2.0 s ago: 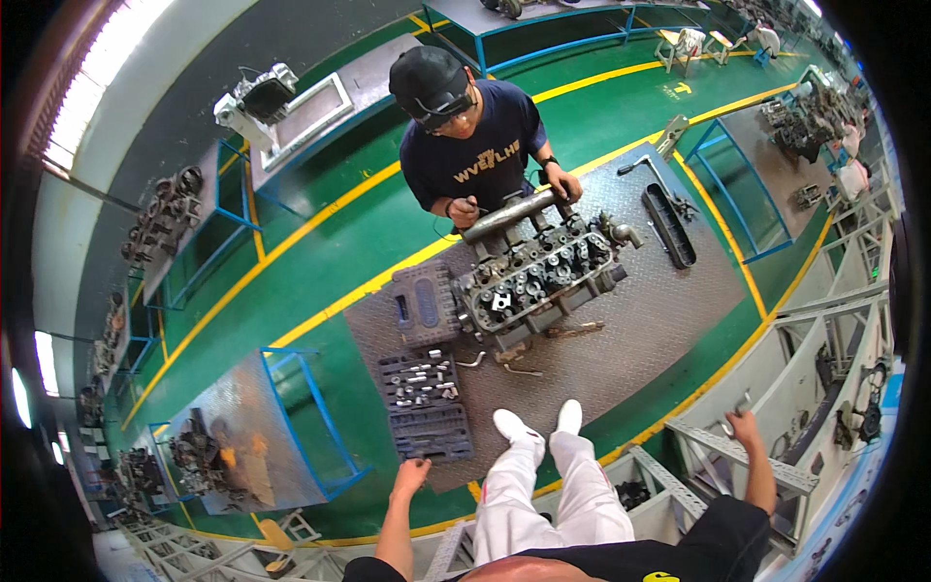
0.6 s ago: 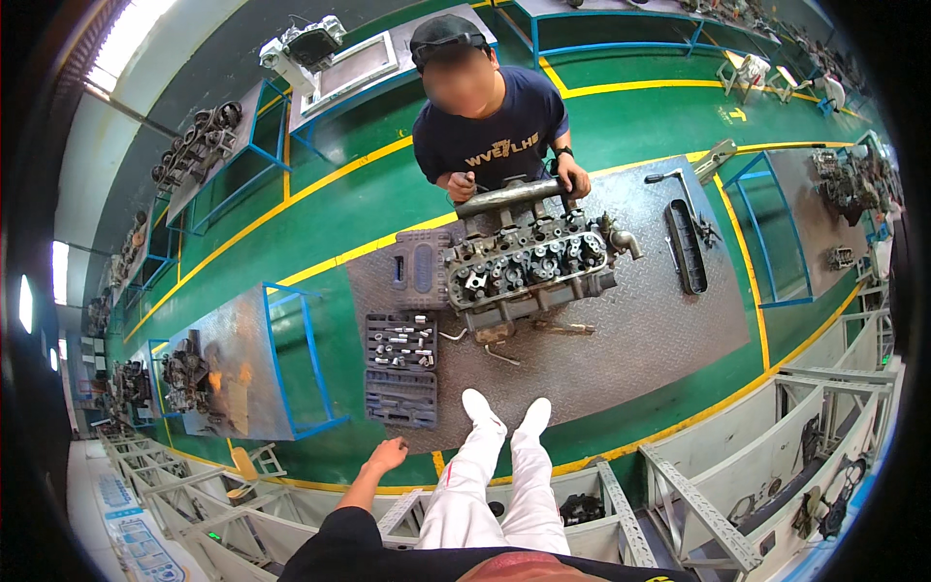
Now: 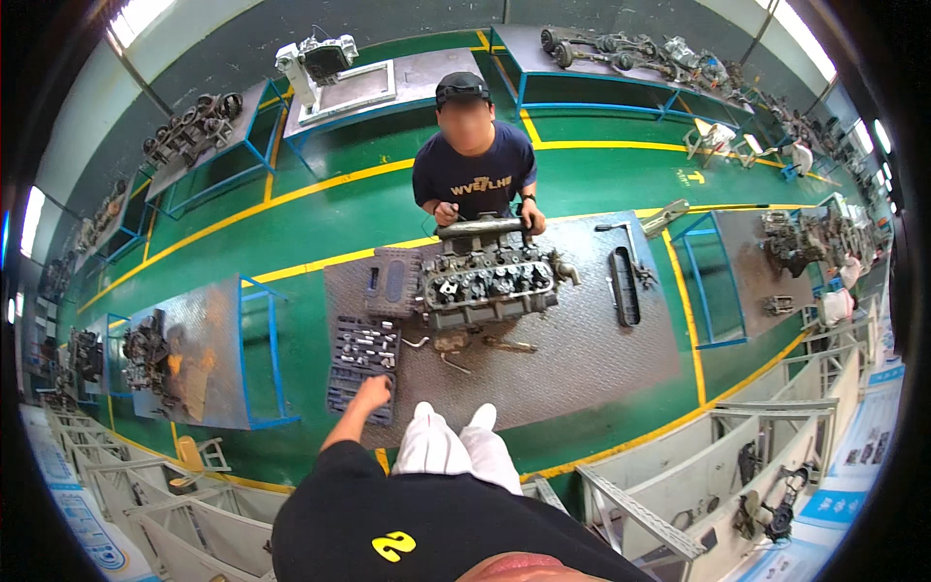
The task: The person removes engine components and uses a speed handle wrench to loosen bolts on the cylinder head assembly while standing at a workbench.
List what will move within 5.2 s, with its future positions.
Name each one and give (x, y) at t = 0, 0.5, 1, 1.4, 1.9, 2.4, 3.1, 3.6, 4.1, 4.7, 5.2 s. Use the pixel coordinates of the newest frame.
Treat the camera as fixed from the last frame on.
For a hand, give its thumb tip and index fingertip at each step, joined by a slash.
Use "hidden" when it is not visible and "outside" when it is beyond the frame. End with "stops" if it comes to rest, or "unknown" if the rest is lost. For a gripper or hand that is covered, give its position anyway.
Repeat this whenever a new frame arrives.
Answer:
steel speed handle wrench: hidden hidden (539, 526) (538, 533) hidden hidden hidden hidden hidden (555, 546) (555, 432)
chrome socket: hidden (358, 373) (335, 362) (310, 336) (321, 329) (326, 328) (315, 348) (302, 369) (313, 381) (336, 377) (422, 398)
left hand: (386, 390)/(390, 385) (360, 386)/(365, 373) (323, 357)/(327, 347) (294, 329)/(293, 322) (293, 319)/(316, 305) (299, 310)/(318, 319) (282, 321)/(324, 308) (276, 336)/(320, 324) (290, 350)/(329, 339) (327, 362)/(345, 355) (428, 402)/(425, 397)
right hand: (613, 494)/(608, 506) (588, 528)/(578, 538) (542, 519)/(532, 528) (554, 520)/(537, 537) (540, 528)/(527, 539) (537, 533)/(526, 543) (536, 533)/(527, 539) (536, 534)/(527, 537) (535, 536)/(527, 536) (558, 533)/(558, 538) (551, 433)/(558, 443)

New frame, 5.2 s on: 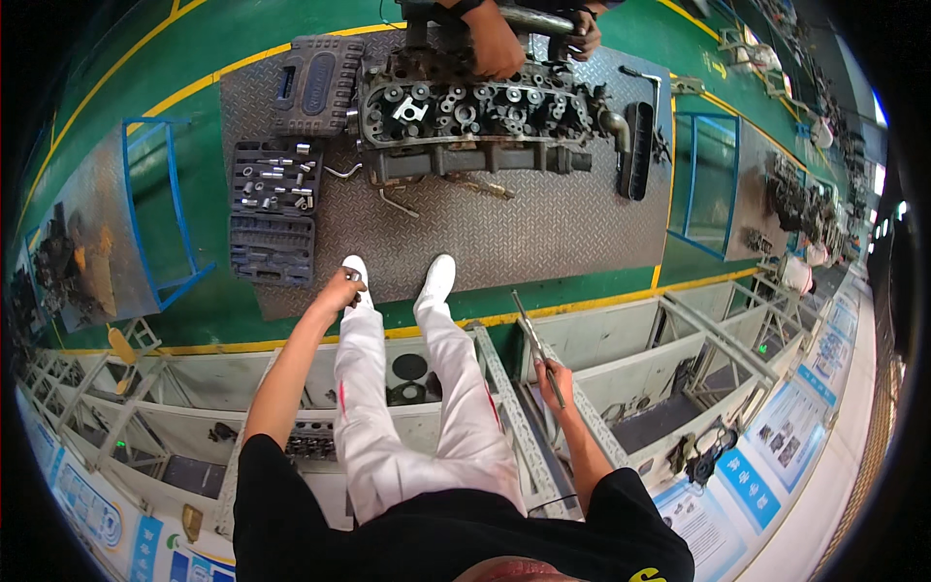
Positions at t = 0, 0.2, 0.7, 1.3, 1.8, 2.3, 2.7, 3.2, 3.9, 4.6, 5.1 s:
steel speed handle wrench: (541, 356) (534, 311) (465, 232) (450, 197) (456, 205) (452, 208) (452, 202) (445, 200) (491, 271) (621, 172) (539, 76)
chrome socket: (354, 278) (367, 252) hidden hidden hidden (347, 200) stops
chrome socket: hidden hidden hidden hidden hidden (297, 176) (321, 150) (335, 170) (379, 52) (373, 78) hidden
left hand: (362, 287)/(357, 275) (379, 260)/(373, 254) (350, 219)/(348, 216) (359, 176)/(360, 177) (366, 192)/(360, 189) (306, 174)/(299, 176) (325, 159)/(312, 150) (339, 181)/(325, 171) (386, 62)/(386, 44) (384, 84)/(373, 70) (365, 87)/(390, 73)
right hand: (538, 360)/(542, 371) (531, 315)/(540, 326) (456, 233)/(470, 243) (439, 196)/(445, 198) (453, 196)/(460, 193) (448, 196)/(455, 193) (446, 193)/(450, 196) (431, 201)/(437, 198) (482, 271)/(499, 282) (620, 151)/(638, 208) (527, 49)/(560, 115)

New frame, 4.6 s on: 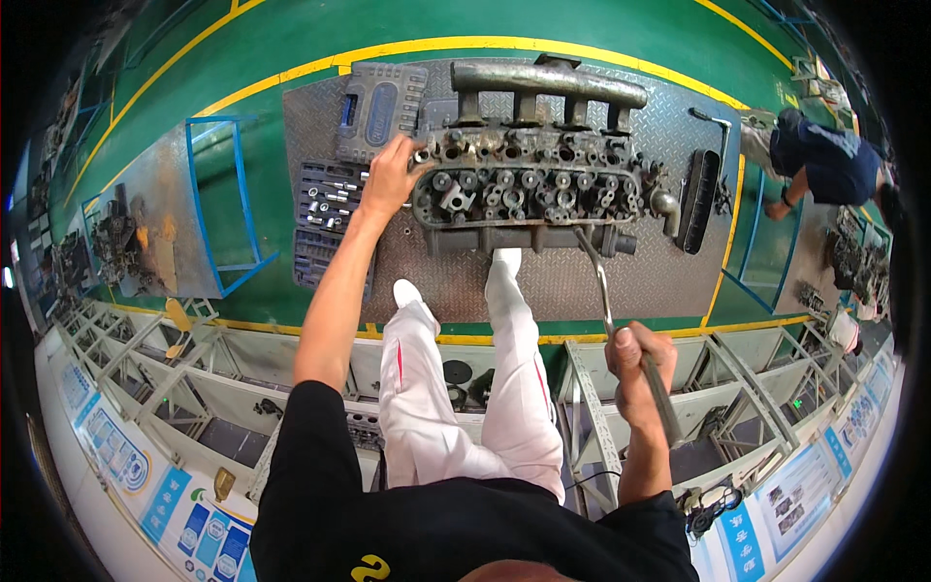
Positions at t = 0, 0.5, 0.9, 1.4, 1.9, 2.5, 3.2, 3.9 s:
steel speed handle wrench: (617, 338) (545, 275) (436, 256) (436, 222) (473, 196) (418, 212) (416, 217) (446, 107)
left hand: (432, 161)/(421, 145) (413, 162)/(438, 150) (434, 168)/(423, 140) (439, 159)/(438, 138) (454, 163)/(439, 140) (526, 269)/(509, 188) (630, 149)/(593, 179) (543, 160)/(514, 199)
right hand: (616, 329)/(627, 364) (531, 264)/(562, 305) (431, 228)/(467, 278) (447, 167)/(468, 225) (469, 146)/(490, 213) (449, 181)/(461, 202) (423, 218)/(439, 231) (477, 61)/(474, 96)

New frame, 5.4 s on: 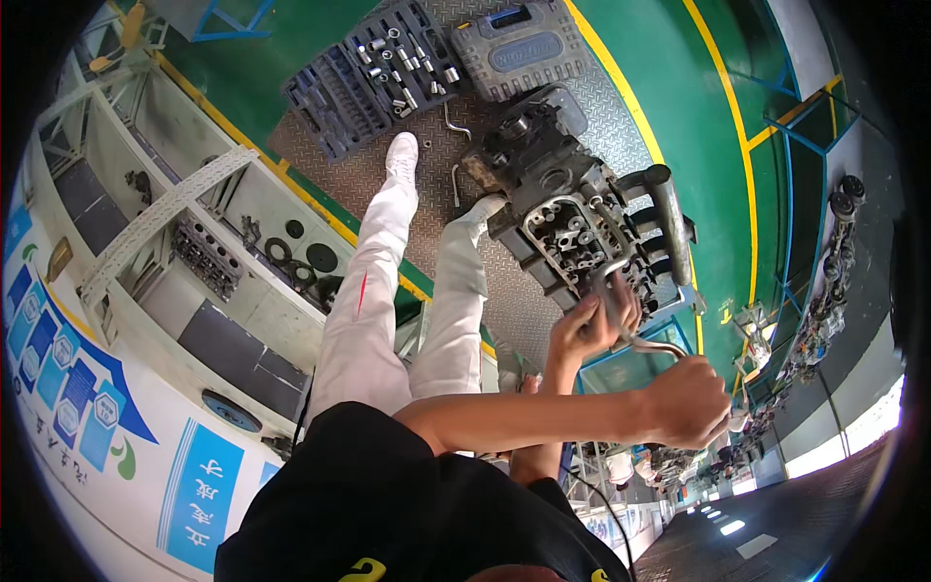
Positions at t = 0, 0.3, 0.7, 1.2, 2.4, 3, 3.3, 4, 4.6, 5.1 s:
steel speed handle wrench: (611, 298) (677, 232) (607, 301) (708, 279) (636, 270) (647, 265) (661, 314) (675, 419) (517, 391) (470, 405)
left hand: (720, 416)/(699, 413) (713, 428)/(698, 417) (715, 426)/(704, 414) (706, 412)/(691, 410) (690, 438)/(674, 421) (717, 425)/(697, 405) (711, 427)/(689, 415) (677, 370)/(702, 306) (421, 315)/(416, 307) (401, 312)/(400, 306)
right hand: (622, 279)/(624, 263) (665, 215)/(657, 211) (583, 317)/(598, 299) (722, 247)/(689, 239) (658, 246)/(626, 262) (672, 238)/(636, 251) (689, 304)/(663, 300) (686, 424)/(664, 435) (558, 393)/(536, 413) (498, 409)/(483, 418)

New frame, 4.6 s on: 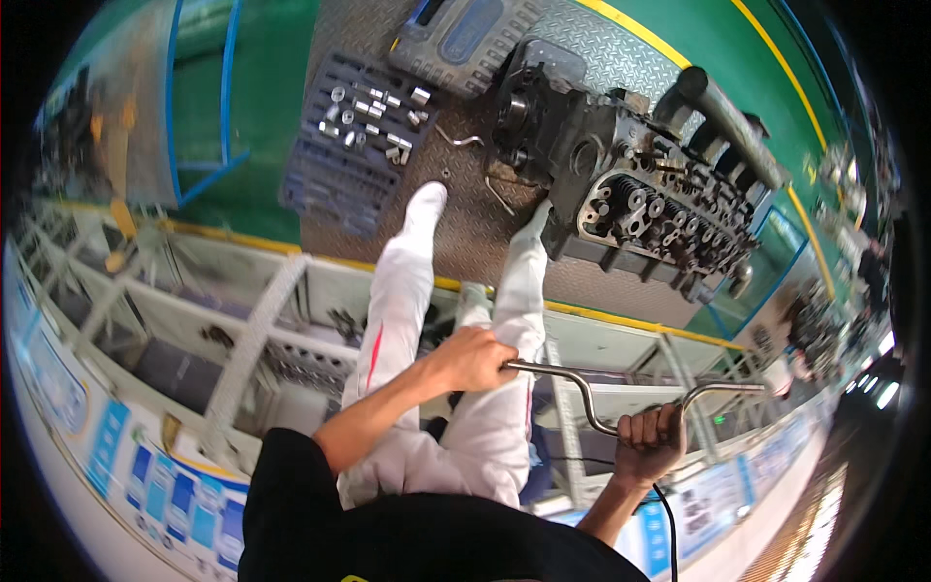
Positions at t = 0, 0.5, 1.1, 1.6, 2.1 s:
steel speed handle wrench: (640, 419) (600, 429) (626, 370) (539, 275) (536, 284)
left hand: (511, 373)/(504, 364) (494, 366)/(491, 361) (446, 211)/(445, 197) (444, 144)/(446, 137) (501, 166)/(514, 168)
right hand: (685, 405)/(666, 436) (629, 424)/(617, 438) (640, 366)/(627, 370) (535, 269)/(526, 282) (535, 277)/(524, 288)

